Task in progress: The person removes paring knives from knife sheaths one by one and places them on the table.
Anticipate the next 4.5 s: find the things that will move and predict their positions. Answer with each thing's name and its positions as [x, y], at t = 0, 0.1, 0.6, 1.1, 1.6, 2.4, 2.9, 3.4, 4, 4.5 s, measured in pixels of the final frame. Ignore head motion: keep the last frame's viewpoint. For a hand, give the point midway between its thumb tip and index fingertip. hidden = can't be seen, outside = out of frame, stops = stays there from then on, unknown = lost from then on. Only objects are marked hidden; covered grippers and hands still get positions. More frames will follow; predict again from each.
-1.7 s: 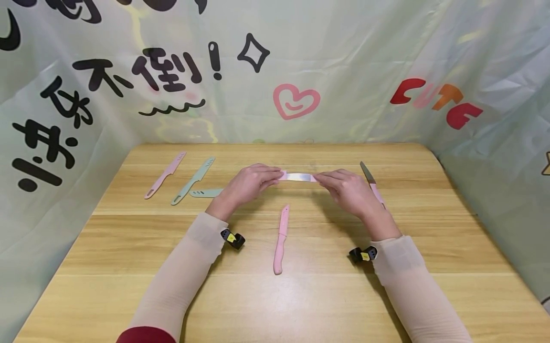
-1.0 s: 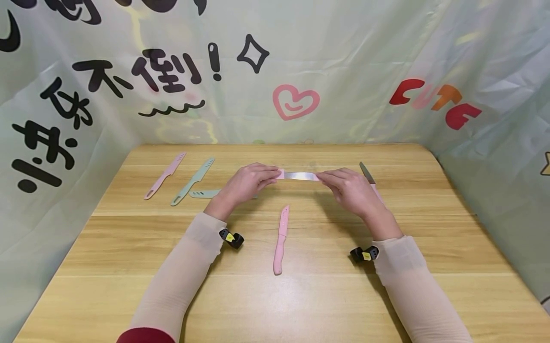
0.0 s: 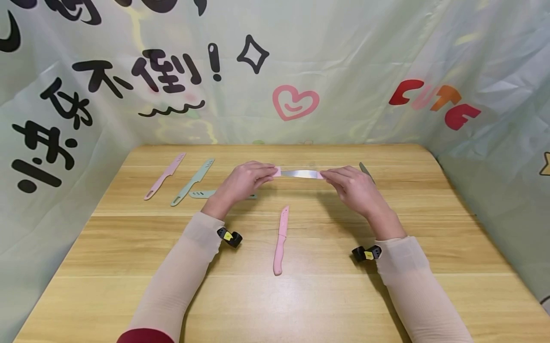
pink-handled steel paring knife: [320, 175] [320, 174] [324, 170] [330, 166] [338, 166] [347, 173] [348, 176] [349, 180] [348, 184] [349, 185]
light pink slotted knife sheath: [275, 172] [274, 172] [277, 173] [283, 177] [286, 179] [287, 182] [294, 182] [306, 182] [315, 184] [325, 188]
left hand: [279, 175] [279, 175] [282, 177] [288, 181] [290, 184] [291, 185] [299, 182] [313, 182] [322, 184] [333, 188]
right hand: [330, 178] [330, 178] [333, 174] [339, 170] [347, 169] [355, 175] [357, 179] [357, 182] [357, 187] [356, 190]

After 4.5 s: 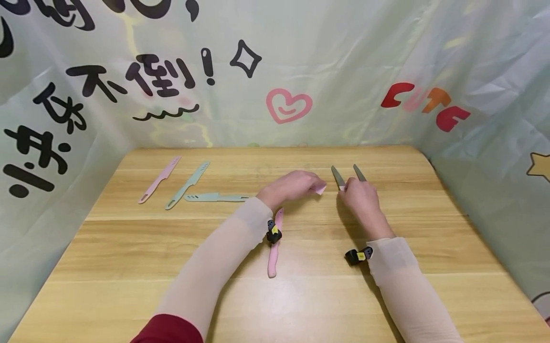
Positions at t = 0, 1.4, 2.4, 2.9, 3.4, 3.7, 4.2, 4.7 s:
light pink slotted knife sheath: [319, 190] [332, 200] stops
left hand: [327, 190] [341, 202] [343, 213] [337, 203] [320, 200] [309, 209] [294, 225] [283, 231]
right hand: [350, 191] [350, 193] [350, 194] [350, 193] [336, 181] [325, 185] [314, 191] [303, 198]

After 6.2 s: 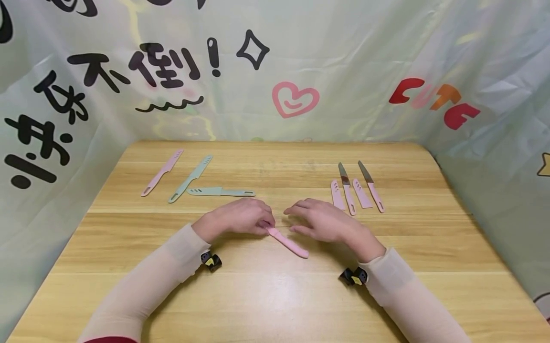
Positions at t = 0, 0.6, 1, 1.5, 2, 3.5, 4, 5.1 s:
pink paring knife with white blade: [280, 237] [285, 224] [286, 209] [292, 205] stops
plain pink knife sheath: [271, 230] [271, 219] [271, 207] [279, 203] [278, 205] [278, 205] hidden [279, 204]
left hand: [275, 231] [274, 221] [276, 211] [286, 206] stops
right hand: [292, 223] [291, 225] [293, 212] [294, 208] [290, 212] [291, 210] stops

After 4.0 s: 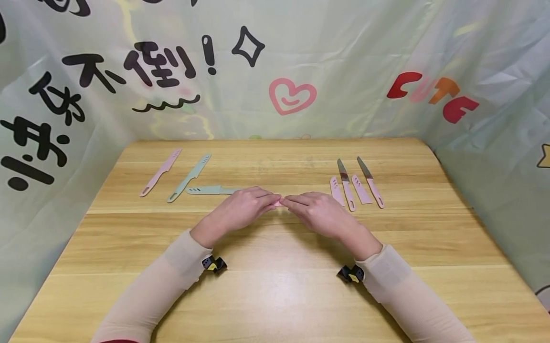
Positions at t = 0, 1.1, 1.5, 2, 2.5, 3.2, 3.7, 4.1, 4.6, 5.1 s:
pink paring knife with white blade: [284, 203] [285, 201] [287, 199] [286, 199] [287, 197] [289, 196] [292, 193] [294, 191] [299, 188] [301, 184]
plain pink knife sheath: hidden [278, 202] [279, 200] [278, 200] [278, 198] [274, 196] [272, 194] [268, 191] [263, 186] [260, 186]
right hand: [290, 207] [292, 205] [293, 204] [294, 204] [297, 203] [300, 201] [302, 198] [304, 197] [308, 194] [309, 191]

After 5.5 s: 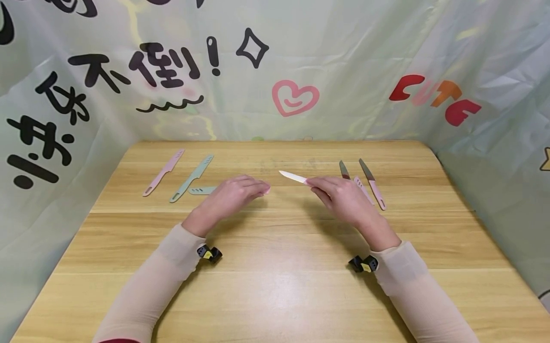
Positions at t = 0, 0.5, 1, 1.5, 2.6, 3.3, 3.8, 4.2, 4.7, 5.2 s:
pink paring knife with white blade: [307, 181] [321, 172] [329, 174] [332, 177] [325, 183] [325, 188] [329, 188] stops
plain pink knife sheath: [266, 191] [270, 194] [281, 193] [288, 192] [293, 191] [303, 192] [311, 197] [317, 202] [319, 204] [321, 204]
left hand: [270, 194] [274, 196] [286, 194] [293, 191] [300, 193] [311, 194] [319, 198] [322, 204] [324, 209] [330, 211]
right hand: [314, 188] [325, 176] [332, 174] [335, 176] [333, 185] stops

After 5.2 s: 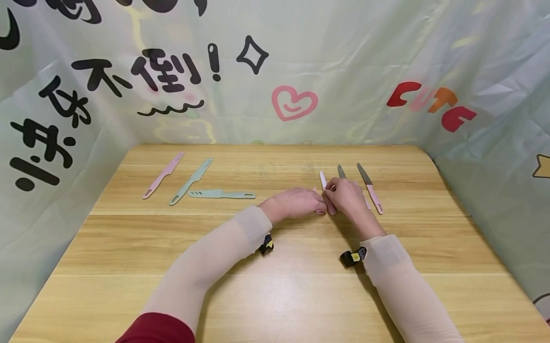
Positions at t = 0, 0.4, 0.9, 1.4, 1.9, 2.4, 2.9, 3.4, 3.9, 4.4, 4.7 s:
left hand: [328, 214] [327, 212] [316, 198] [293, 194] [269, 192] [242, 189] [220, 191] [215, 194] [218, 196] [220, 199] [224, 197]
right hand: [331, 190] [332, 188] [323, 184] [299, 187] [275, 191] [260, 194] [249, 197] [248, 197] [252, 201] [253, 200] [258, 197]

